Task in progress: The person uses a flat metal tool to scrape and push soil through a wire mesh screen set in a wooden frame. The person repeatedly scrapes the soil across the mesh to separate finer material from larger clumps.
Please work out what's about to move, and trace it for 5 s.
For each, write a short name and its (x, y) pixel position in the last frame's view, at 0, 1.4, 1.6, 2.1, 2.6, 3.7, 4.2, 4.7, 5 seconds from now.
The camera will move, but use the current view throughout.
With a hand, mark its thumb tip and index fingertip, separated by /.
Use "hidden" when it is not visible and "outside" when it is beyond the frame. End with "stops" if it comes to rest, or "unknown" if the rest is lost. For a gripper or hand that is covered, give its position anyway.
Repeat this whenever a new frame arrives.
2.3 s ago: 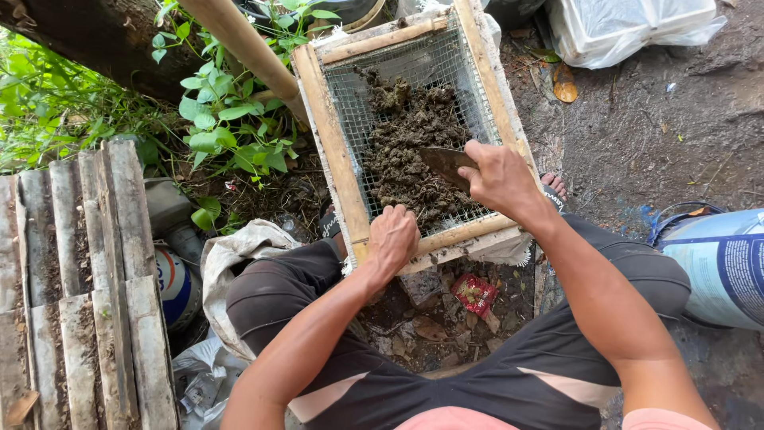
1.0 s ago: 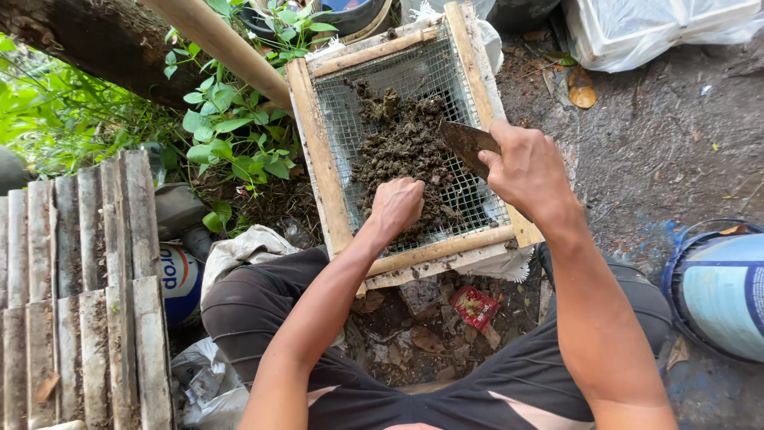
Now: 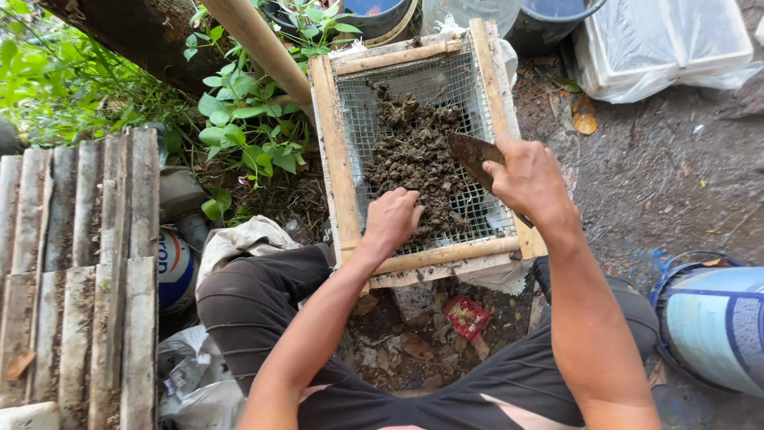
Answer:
flat metal trowel blade: (480, 160) (485, 160) (487, 161) (486, 163) (482, 160) (492, 163) (422, 185) (446, 195) (437, 189)
left hand: (419, 209)/(415, 198) (414, 200)/(410, 197) (420, 210)/(415, 208) (295, 184)/(285, 170) (365, 210)/(364, 208) (421, 214)/(424, 210) (306, 185)/(306, 175) (283, 186)/(276, 191) (337, 191)/(316, 172)
right hand: (485, 168)/(500, 164) (492, 170)/(507, 166) (495, 169)/(510, 165) (495, 170)/(510, 168) (492, 169)/(506, 163) (500, 173)/(514, 168) (435, 194)/(439, 194) (452, 204)/(458, 202) (443, 194)/(449, 195)

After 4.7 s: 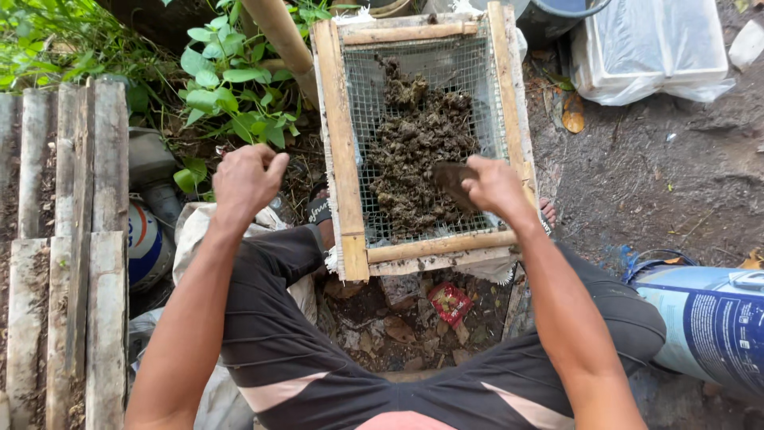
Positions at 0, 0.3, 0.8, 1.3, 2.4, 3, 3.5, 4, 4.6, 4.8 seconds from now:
flat metal trowel blade: (455, 182) (444, 174) (428, 171) (422, 174) (397, 167) (408, 157) (399, 175) (416, 161) (402, 175) (423, 164)
left hand: (287, 159)/(277, 163) (346, 168)/(321, 146) (339, 150)/(314, 139) (338, 150)/(318, 142) stops
right hand: (460, 191)/(466, 189) (451, 180)/(456, 181) (437, 182)/(444, 181) (429, 185)/(435, 181) (399, 173)/(407, 163) (406, 154)/(413, 140) (398, 182)/(398, 167) (416, 162)/(419, 151) (400, 179)/(404, 165) (419, 165)/(425, 148)

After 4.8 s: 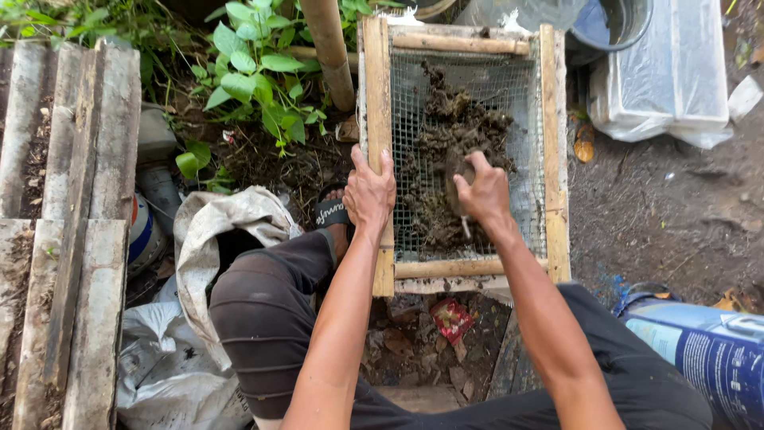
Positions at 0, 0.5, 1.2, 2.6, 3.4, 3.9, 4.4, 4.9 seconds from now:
flat metal trowel blade: (458, 182) (460, 174) (424, 210) (470, 213) (449, 218) (437, 217) (481, 215) (470, 224)
right hand: (454, 181)/(463, 165) (463, 171)/(469, 158) (421, 211)/(430, 195) (472, 208)/(479, 195) (449, 213)/(457, 202) (435, 221)/(441, 208) (479, 210)/(488, 198) (468, 217)/(477, 202)

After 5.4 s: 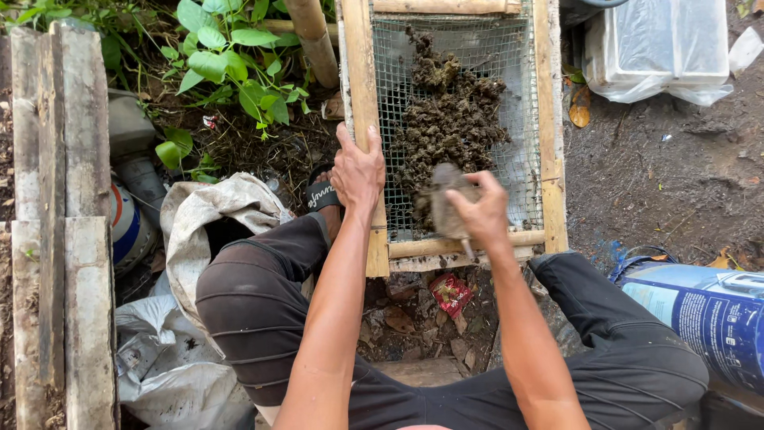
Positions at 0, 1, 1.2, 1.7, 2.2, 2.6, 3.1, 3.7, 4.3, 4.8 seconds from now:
flat metal trowel blade: (451, 201) (450, 191) (435, 190) (439, 192) (445, 192) (474, 193) (457, 190) (471, 185) (531, 166) (425, 193)
right hand: (448, 193)/(461, 177) (445, 193)/(453, 178) (435, 184)/(444, 167) (437, 188)/(448, 172) (444, 188)/(455, 171) (471, 190)/(483, 173) (457, 185)/(463, 170) (470, 177)/(481, 163) (527, 167)/(542, 150) (422, 189)/(429, 174)

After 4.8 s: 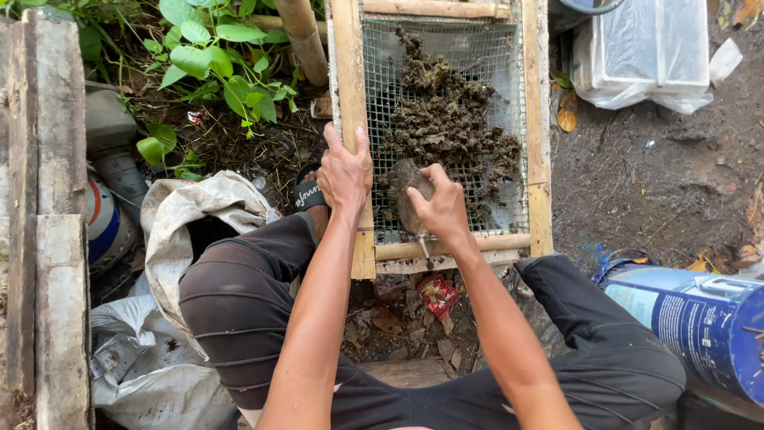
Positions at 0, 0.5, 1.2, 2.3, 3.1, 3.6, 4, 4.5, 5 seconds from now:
flat metal trowel blade: (412, 196) (519, 153) (472, 163) (464, 204) (466, 197) (435, 164) (431, 176) (447, 189) (450, 195)
left hand: (354, 130)/(332, 127) (354, 131)/(331, 128) (353, 130)/(331, 128) (383, 144)/(385, 129) (287, 133)/(251, 114) (352, 136)/(326, 126) stops
right hand: (409, 192)/(416, 177) (516, 150)/(531, 135) (473, 159)/(480, 145) (458, 201)/(471, 181) (463, 192)/(475, 174) (434, 161)/(441, 147) (423, 174)/(434, 160) (445, 185)/(455, 171) (448, 187)/(458, 170)

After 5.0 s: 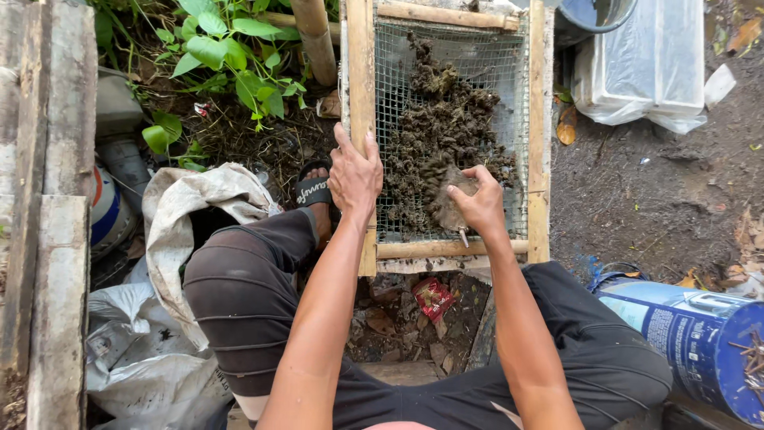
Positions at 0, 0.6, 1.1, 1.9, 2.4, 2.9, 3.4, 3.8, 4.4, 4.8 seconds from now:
flat metal trowel blade: (454, 198) (501, 182) (473, 185) (452, 194) (468, 193) (469, 190) (529, 175) (502, 177) (456, 175) (490, 190)
right hand: (451, 189)/(462, 174) (494, 179)/(506, 163) (473, 180)/(482, 164) (452, 190)/(460, 176) (465, 189)/(472, 177) (467, 183)/(477, 171) (529, 170)/(543, 152) (501, 171)/(512, 155) (454, 170)/(465, 153) (487, 182)/(499, 169)

